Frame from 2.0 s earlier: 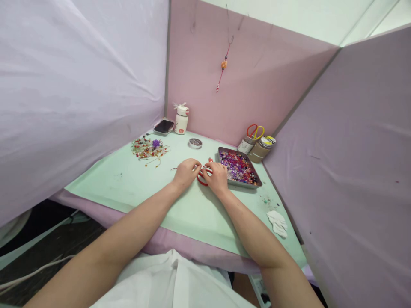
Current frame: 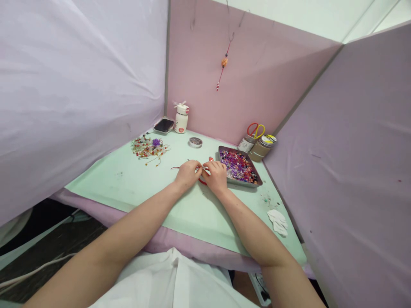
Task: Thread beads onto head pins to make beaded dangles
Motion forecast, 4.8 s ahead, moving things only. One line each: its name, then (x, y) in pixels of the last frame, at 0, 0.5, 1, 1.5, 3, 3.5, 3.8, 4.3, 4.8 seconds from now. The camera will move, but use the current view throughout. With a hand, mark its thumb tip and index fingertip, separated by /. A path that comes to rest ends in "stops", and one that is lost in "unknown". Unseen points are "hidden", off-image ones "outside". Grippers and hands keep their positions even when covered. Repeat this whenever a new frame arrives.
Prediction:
right hand: (204, 169)/(203, 167) (204, 169)/(203, 167) (204, 169)/(203, 167) (204, 169)/(203, 167) (204, 167)/(203, 162) (214, 161)/(212, 163) (234, 156)/(231, 157) (245, 154)/(242, 154) (245, 165)/(243, 166)

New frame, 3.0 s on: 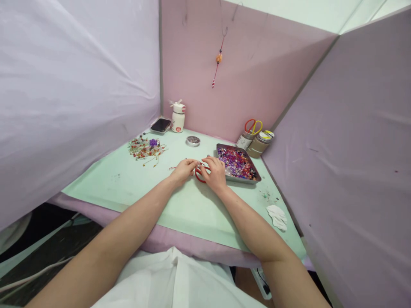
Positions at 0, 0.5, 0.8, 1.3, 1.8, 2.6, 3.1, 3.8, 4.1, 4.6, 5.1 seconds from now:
red beaded cord: (196, 164) (200, 162) (200, 160) (201, 161) (203, 163) (184, 172) (185, 173) (186, 173) (186, 172) (184, 171) (182, 170)
left hand: (200, 161)/(201, 165) (200, 163)/(200, 163) (197, 162)/(197, 162) (197, 165)/(195, 164) (190, 165)/(192, 164) (211, 171)/(215, 166) (213, 176)/(215, 177) (214, 179)/(214, 182) (211, 177)/(211, 180) (208, 177)/(209, 179) (206, 172)/(207, 174)
right hand: (201, 166)/(201, 161) (212, 159)/(210, 161) (231, 153)/(229, 154) (242, 151)/(240, 151) (243, 162)/(241, 163) (219, 178)/(218, 182) (216, 179)/(214, 181) (217, 178)/(214, 182) (229, 167)/(225, 166) (222, 152)/(223, 153) (222, 146)/(220, 146)

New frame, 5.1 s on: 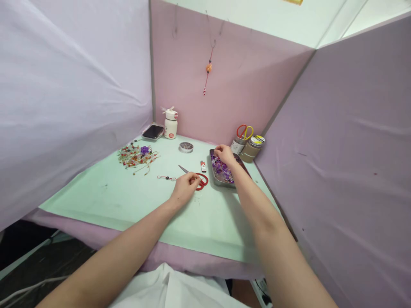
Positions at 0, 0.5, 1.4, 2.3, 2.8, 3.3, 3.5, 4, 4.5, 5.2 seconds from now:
small dark bead: (215, 151) (201, 173) (201, 173) stops
left hand: (200, 179)/(201, 181) (196, 174)/(197, 175) (196, 175)/(197, 176) (196, 175)/(196, 177) (196, 175)/(196, 177) (196, 175)/(197, 177) (196, 175)/(197, 177) (195, 174)/(197, 176) (194, 174)/(196, 171) (195, 175)/(197, 172)
right hand: (215, 152)/(213, 152) (203, 174)/(203, 171) (202, 175)/(202, 172) (201, 177)/(201, 174) (200, 177)/(200, 174) stops

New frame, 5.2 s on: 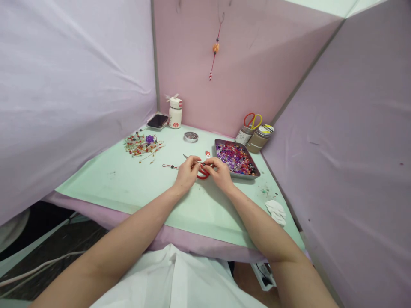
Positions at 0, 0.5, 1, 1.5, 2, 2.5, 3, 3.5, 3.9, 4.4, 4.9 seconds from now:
red-handled scissors: (202, 173) (202, 173) (202, 173) (202, 173) (202, 173) (202, 173) (202, 173) (202, 173) (196, 165) stops
red beaded cord: (175, 168) (176, 167) (175, 167) (198, 163) (189, 168) (187, 173) stops
small dark bead: (202, 163) (202, 164) (202, 162) (198, 166) (194, 170) (191, 174) stops
left hand: (199, 164)/(201, 160) (200, 164)/(202, 162) (200, 162)/(199, 160) (197, 164)/(199, 161) (186, 170)/(190, 169) (184, 172)/(188, 164) (178, 167)/(180, 169) (174, 165)/(177, 167) (175, 165)/(177, 167) (173, 165)/(176, 166) (175, 168)/(179, 164)
right hand: (205, 166)/(203, 165) (204, 167)/(202, 166) (203, 167)/(202, 164) (216, 160)/(214, 163) (229, 157)/(228, 158) (194, 176)/(194, 171) (200, 179)/(201, 175) (206, 179)/(207, 182) (206, 177)/(205, 179) (208, 173)/(205, 175) (206, 176)/(205, 178)

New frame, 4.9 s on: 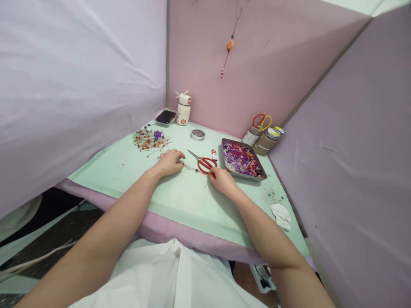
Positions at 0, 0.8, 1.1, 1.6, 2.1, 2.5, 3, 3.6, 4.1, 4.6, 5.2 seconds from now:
red beaded cord: (193, 169) (196, 170) (194, 171) (195, 171) (197, 165) (199, 161) (199, 164) (198, 164) (200, 171) stops
left hand: (181, 165)/(185, 160) (194, 169)/(194, 170) (188, 172)/(194, 165) (192, 172)/(196, 168) (194, 164)/(195, 164) (195, 161)/(194, 164) (195, 164)/(192, 166) (195, 163)/(193, 166) (201, 168)/(199, 171) (200, 172)/(198, 173) (201, 172)/(197, 175)
right hand: (212, 175)/(210, 176) (213, 176)/(211, 177) (213, 176)/(211, 177) (213, 176)/(212, 178) (214, 171)/(212, 173) (216, 163)/(217, 165) (213, 166)/(214, 168) (213, 166)/(214, 169) (203, 169)/(202, 172) stops

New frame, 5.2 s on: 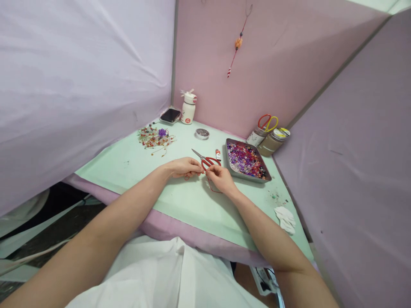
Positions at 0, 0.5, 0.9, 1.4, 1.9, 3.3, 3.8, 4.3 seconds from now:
red beaded cord: (205, 173) (203, 169) (204, 168) (209, 180) (209, 181) (209, 177) (203, 166) (200, 172)
left hand: (205, 171)/(201, 174) (205, 167)/(200, 169) (203, 169)/(202, 171) (207, 168)/(206, 171) (207, 169)/(209, 166) (208, 169)/(207, 170) (207, 160)/(206, 161) (207, 164)/(203, 167)
right hand: (207, 171)/(207, 174) (205, 170)/(204, 172) (207, 169)/(204, 169) (206, 167)/(207, 172) (206, 167)/(207, 172) (209, 167)/(209, 168) (211, 167)/(208, 165) (200, 171)/(197, 168)

